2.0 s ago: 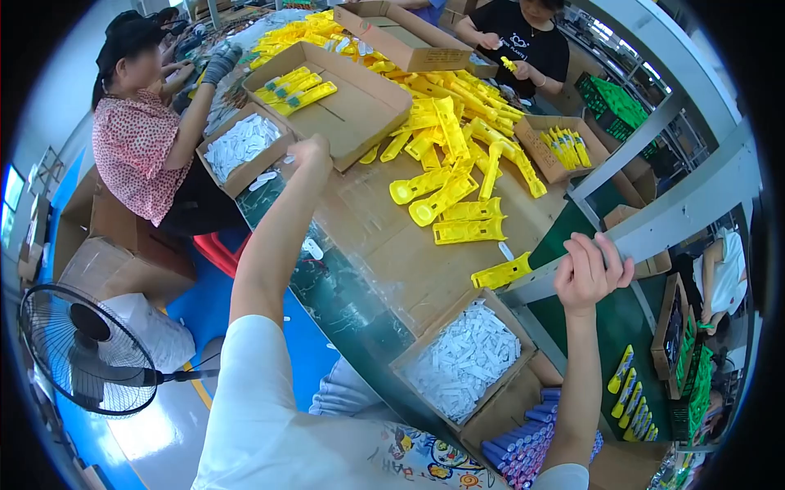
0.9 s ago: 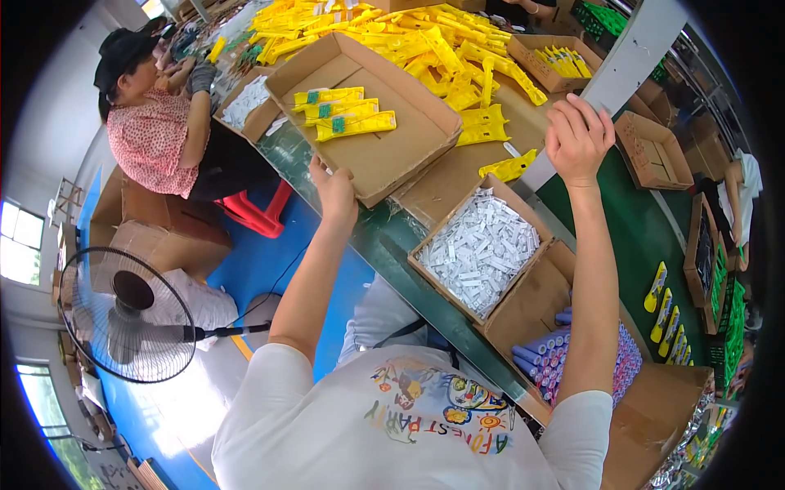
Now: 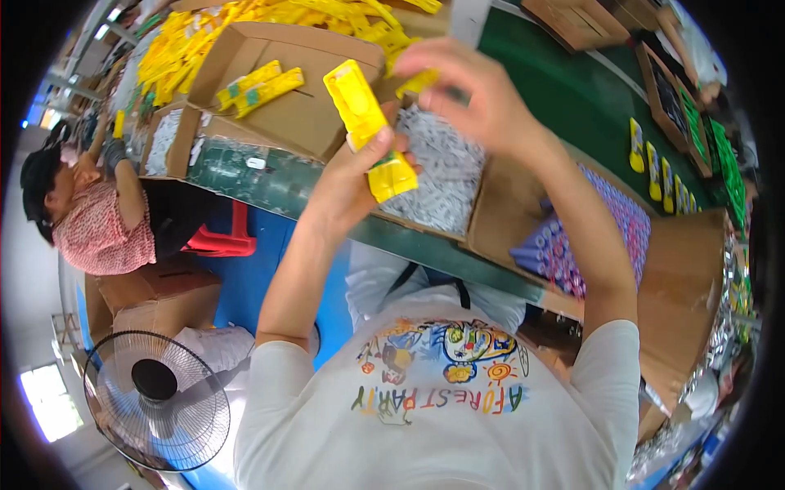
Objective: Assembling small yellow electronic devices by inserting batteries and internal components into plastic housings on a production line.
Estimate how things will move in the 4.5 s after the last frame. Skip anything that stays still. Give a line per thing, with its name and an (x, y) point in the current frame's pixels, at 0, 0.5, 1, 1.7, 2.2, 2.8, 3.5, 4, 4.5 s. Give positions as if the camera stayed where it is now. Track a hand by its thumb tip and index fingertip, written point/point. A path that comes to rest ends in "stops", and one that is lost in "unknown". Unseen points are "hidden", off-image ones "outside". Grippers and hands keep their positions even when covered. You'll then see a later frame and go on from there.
yellow housing with circuit board: (370, 131) (425, 183) (465, 202) (477, 249) (452, 249) (394, 216) (413, 224) (411, 221) (428, 233)
purple cylindrical battery: hidden hidden hidden (530, 222) (461, 219) (388, 186) (417, 195) (408, 192) (439, 203)
small white plastic piece: hidden hidden hidden hidden hidden hidden (452, 174) (429, 186) (430, 178)
left hand: (384, 129)/(398, 113) (428, 194)/(431, 158) (458, 214)/(459, 188) (481, 262)/(489, 229) (455, 269)/(465, 221) (397, 204)/(397, 186) (419, 218)/(416, 195) (412, 216)/(403, 181) (433, 228)/(432, 190)
right hand: (434, 101)/(407, 72) (482, 236)/(470, 225) (469, 239)/(478, 238) (538, 237)/(539, 218) (468, 264)/(439, 244) (458, 179)/(449, 174) (458, 181)/(457, 169) (438, 189)/(440, 174) (440, 185)/(460, 195)

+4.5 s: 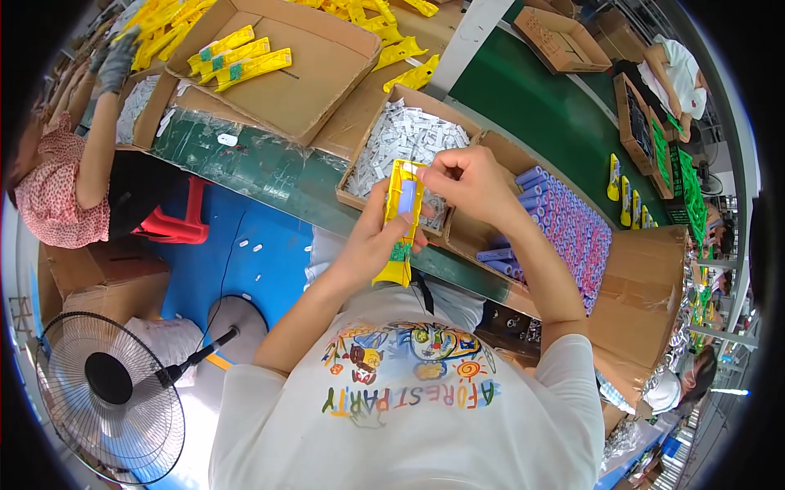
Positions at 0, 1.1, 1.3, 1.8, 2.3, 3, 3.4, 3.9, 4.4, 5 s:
yellow housing with circuit board: (400, 223) (591, 158) stops
yellow housing with circuit board: (234, 59) (286, 30) (403, 152) (436, 201) (436, 213) (450, 238) (420, 218) (363, 202) (394, 206) (572, 135)
yellow housing with circuit board: (254, 69) (254, 69) (254, 69) (254, 69) (254, 69) (254, 69) (254, 69) (254, 69) (254, 69) (310, 82)
purple cylindrical battery: (406, 197) (588, 149) (588, 149) (588, 149) (588, 149) (588, 149) (588, 149) (588, 149) (588, 149) hidden
purple cylindrical battery: hidden hidden hidden hidden (511, 231) (471, 207) (429, 196) (359, 178) (400, 184) (576, 127)
small white plastic piece: hidden hidden hidden hidden hidden hidden hidden (435, 148) (403, 153) hidden
left hand: (409, 217)/(409, 181) (303, 49)/(291, 47) (408, 141)/(422, 146) (425, 207)/(432, 178) (430, 232)/(433, 203) (455, 249)/(464, 212) (428, 234)/(437, 196) (372, 215)/(369, 173) (406, 199)/(406, 187) (290, 76)/(299, 54)
right hand: (419, 176)/(437, 187) (511, 148)/(505, 135) (467, 164)/(462, 140) (443, 207)/(445, 194) (503, 236)/(510, 221) (483, 243)/(483, 228) (446, 235)/(435, 216) (419, 154)/(413, 147) (409, 160)/(429, 166) (582, 110)/(580, 108)

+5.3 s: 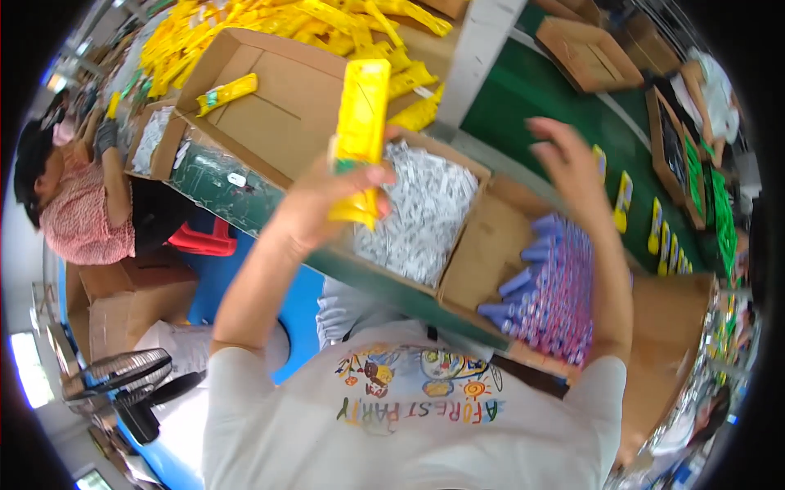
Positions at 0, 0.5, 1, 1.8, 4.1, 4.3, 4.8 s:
yellow housing with circuit board: (359, 141) (420, 237) (429, 240) (417, 276) (590, 137) (589, 168) (611, 177)
yellow housing with circuit board: (227, 93) (227, 93) (227, 93) (227, 93) (227, 93) (227, 93) (413, 213)
purple cylindrical battery: (609, 164) (605, 186) (605, 186) (605, 186) hidden hidden hidden
purple cylindrical battery: hidden hidden hidden (429, 244) (598, 122) (597, 154) (611, 166)
left hand: (382, 174)/(392, 140) (426, 259)/(426, 216) (433, 255)/(430, 230) (425, 295)/(436, 250) (255, 57)/(281, 46) (314, 45)/(345, 47) (445, 237)/(456, 210)
right hand: (538, 152)/(535, 124) (437, 242)/(450, 233) (437, 283)/(446, 281) (432, 292)/(409, 274) (606, 105)/(603, 105) (600, 139)/(601, 135) (484, 273)/(477, 260)

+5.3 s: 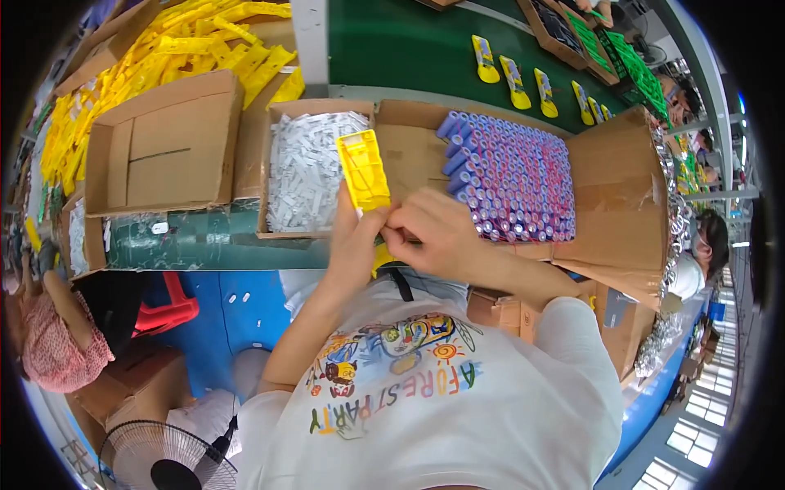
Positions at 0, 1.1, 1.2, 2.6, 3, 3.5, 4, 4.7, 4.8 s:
yellow housing with circuit board: (368, 196) (340, 224) (329, 222) (320, 233) (343, 216) (472, 67) (486, 65) stops
yellow housing with circuit board: hidden hidden hidden (119, 177) (119, 177) (131, 179) (334, 170) (357, 188) (361, 189)
purple cylindrical battery: hidden (313, 192) (301, 204) (305, 216) (334, 196) (473, 53) stops
small white plastic piece: hidden hidden hidden (301, 184) (320, 162) hidden hidden hidden hidden
left hand: (375, 206)/(369, 180) (337, 239)/(335, 202) (322, 237)/(320, 201) (315, 224)/(316, 204) (344, 210)/(343, 185) (128, 192)/(118, 187) (352, 184)/(349, 153) (365, 207)/(359, 175) (375, 221)/(368, 182)
right hand: (390, 226)/(398, 219) (367, 220)/(324, 215) (357, 205)/(320, 197) (314, 181)/(284, 172) (331, 158)/(320, 154) (469, 34)/(466, 32) (395, 194)/(371, 195) (397, 194)/(398, 198) (410, 159)/(400, 179)

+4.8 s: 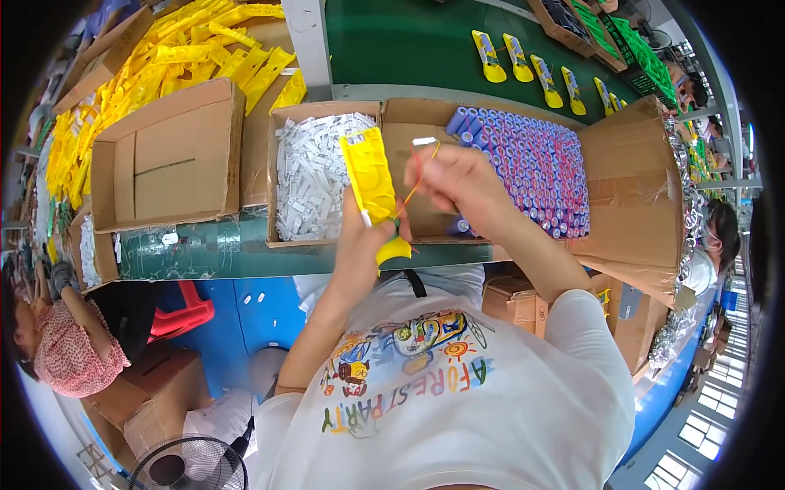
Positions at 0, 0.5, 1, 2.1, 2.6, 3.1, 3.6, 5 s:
yellow housing with circuit board: (374, 196) (377, 190) (405, 235) (401, 198) (402, 212) (383, 217) (312, 231) (354, 223)
purple cylindrical battery: hidden hidden hidden hidden (464, 139) (390, 180) (318, 196) (368, 196)
left hand: (390, 226)/(381, 187) (405, 233)/(390, 189) (398, 256)/(405, 232) (405, 219)/(388, 188) (408, 227)/(402, 191) (383, 232)/(380, 197) (313, 241)/(305, 209) (356, 235)/(342, 207)
right hand: (424, 164)/(414, 185) (429, 156)/(440, 200) (422, 165)/(436, 150) (420, 224)/(428, 225) (464, 153)/(463, 137) (407, 239)/(382, 225) (350, 158)/(341, 152) (352, 184)/(358, 161)

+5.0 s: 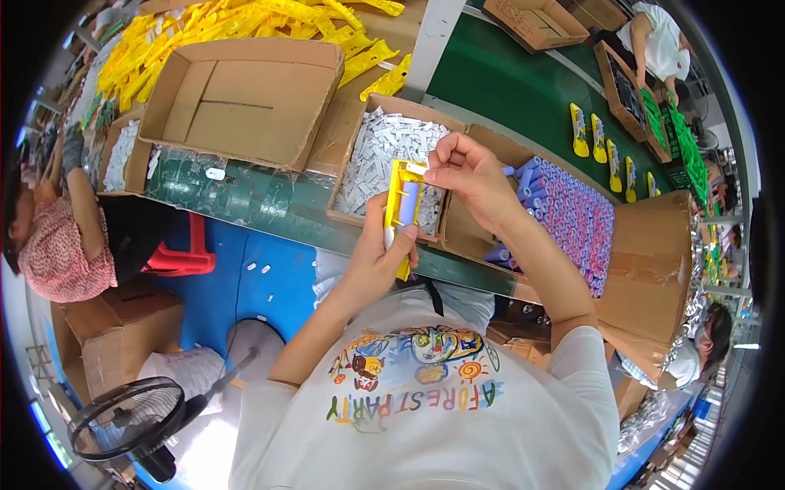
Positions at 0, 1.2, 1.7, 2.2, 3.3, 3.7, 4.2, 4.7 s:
wide shallow cardboard tray: (240, 103) (231, 63) (158, 55) stops
yellow housing with circuit board: (402, 218) (569, 125) stops
small shallow cardboard tray: hidden outside outside outside (198, 221) (240, 145) (257, 130) (257, 130)
yellow housing with circuit board: hidden hidden hidden hidden (172, 227) (221, 142) (236, 111) (402, 184)
purple cylindrical battery: (408, 202) (569, 116) stops
left hand: (413, 227)/(404, 198) (199, 151)/(181, 147) (140, 78)/(121, 89) outside (293, 315)/(299, 286) (329, 140)/(317, 130) (234, 122)/(219, 110) (415, 201)/(404, 159)
right hand: (426, 179)/(438, 161) (438, 47)/(448, 13) (416, 15)/outside (423, 24)/(435, 10) outside (405, 4)/outside (431, 19)/(445, 6) (444, 223)/(436, 212)

